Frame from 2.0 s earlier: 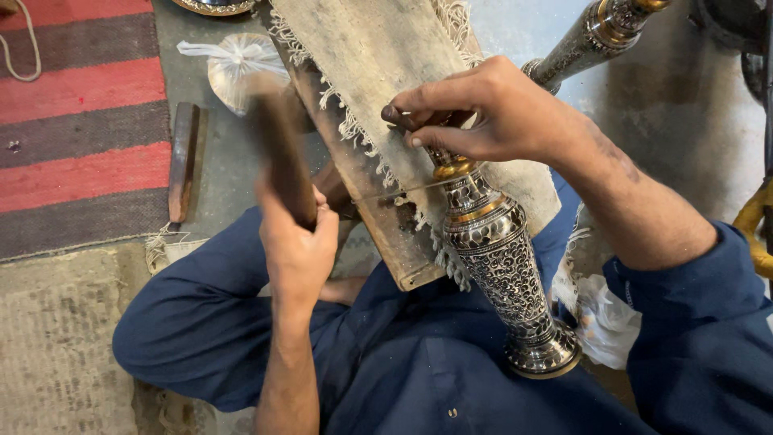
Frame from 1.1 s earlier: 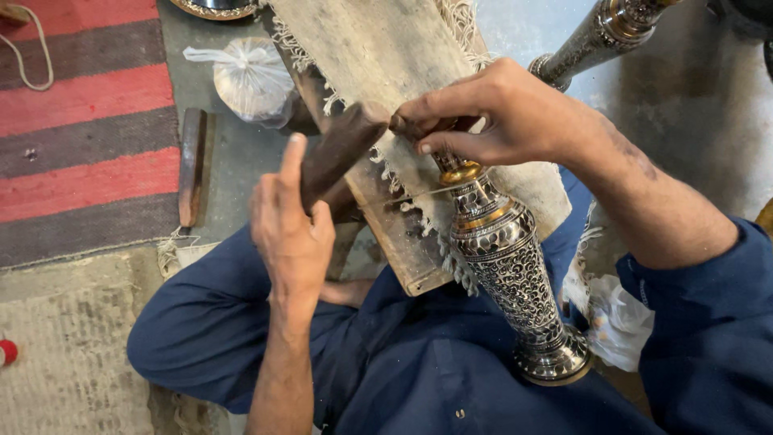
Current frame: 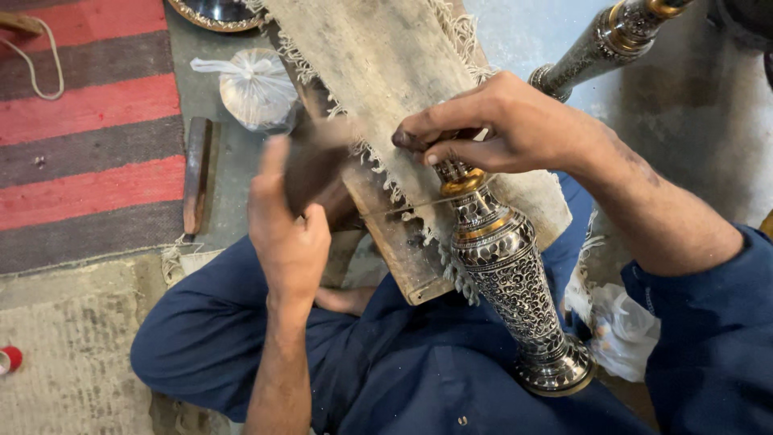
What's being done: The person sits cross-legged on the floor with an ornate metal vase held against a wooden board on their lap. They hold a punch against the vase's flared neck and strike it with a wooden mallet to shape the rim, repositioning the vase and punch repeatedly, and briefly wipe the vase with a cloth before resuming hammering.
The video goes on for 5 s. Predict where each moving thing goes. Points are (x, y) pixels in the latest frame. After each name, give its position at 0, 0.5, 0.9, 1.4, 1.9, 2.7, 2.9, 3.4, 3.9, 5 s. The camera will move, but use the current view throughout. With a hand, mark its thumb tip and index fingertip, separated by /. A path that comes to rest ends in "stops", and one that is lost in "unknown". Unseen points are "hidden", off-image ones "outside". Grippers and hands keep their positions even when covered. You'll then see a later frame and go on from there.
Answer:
dark wooden mallet: (312, 172) (310, 167) (329, 180) (253, 262) (280, 206) (308, 155) (307, 157) (289, 157) (237, 148) (202, 193)
small red-tipped metal punch: (411, 143) (415, 132) (396, 141) (430, 126) (396, 141) (399, 142) (400, 144) (400, 145) (401, 146) (379, 147)
left hand: (310, 206)/(280, 146) (328, 212)/(292, 154) (321, 219)/(292, 166) (336, 271)/(281, 216) (294, 249)/(259, 196) (276, 198)/(259, 119) (273, 199)/(252, 123) (271, 195)/(257, 117) (264, 195)/(258, 115) (266, 208)/(223, 132)
right hand: (433, 161)/(404, 131) (434, 151)/(411, 119) (419, 156)/(390, 129) (440, 143)/(417, 109) (413, 162)/(392, 123) (412, 163)/(391, 125) (416, 161)/(393, 124) (418, 164)/(395, 127) (418, 165)/(396, 129) (402, 165)/(376, 131)

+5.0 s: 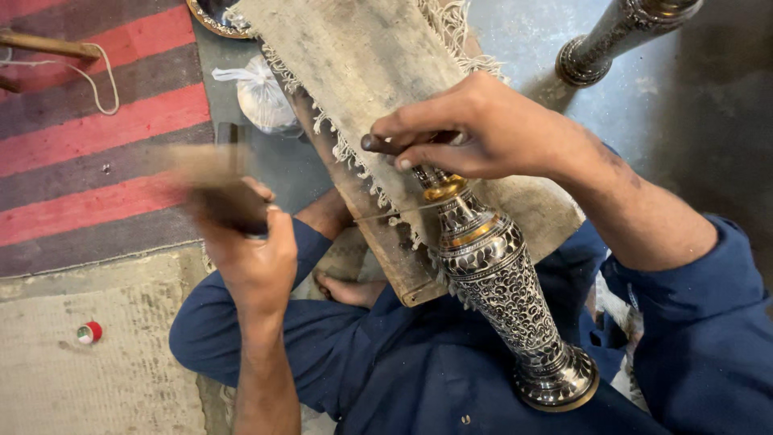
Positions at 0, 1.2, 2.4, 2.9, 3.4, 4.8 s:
dark wooden mallet: (223, 197) (270, 160) (315, 150) (314, 150) (321, 149) (235, 160)
small red-tipped metal punch: (384, 145) (401, 152) (403, 165) (405, 166) (406, 172) (395, 155)
left hand: (285, 207)/(235, 141) (254, 229)/(227, 141) (259, 202)/(262, 114) (261, 198)/(258, 107) (254, 194)/(267, 101) (258, 206)/(211, 126)
right hand: (409, 162)/(379, 129) (411, 170)/(393, 133) (423, 170)/(404, 130) (424, 172)/(406, 139) (426, 172)/(405, 140) (414, 162)/(387, 135)

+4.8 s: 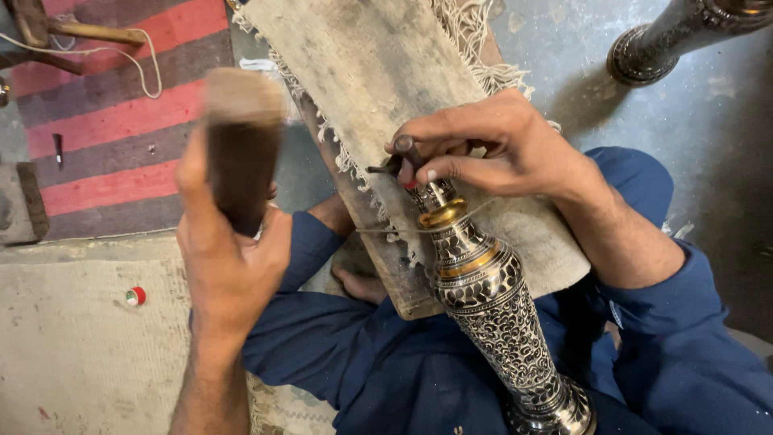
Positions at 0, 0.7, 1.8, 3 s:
dark wooden mallet: (244, 163) (323, 264) (332, 348) (332, 348)
small red-tipped metal punch: (409, 157) (617, 146) hidden (680, 111)
ornate engraved metal vase with gold bands: (488, 307) (488, 307) (505, 285) (528, 269)
left hand: (274, 201)/(225, 126) (329, 305)/(323, 263) (437, 105)/(432, 57) (475, 92)/(476, 71)
right hand: (430, 165)/(402, 137) (634, 152)/(639, 131) (581, 330)/(495, 290) (690, 135)/(687, 108)

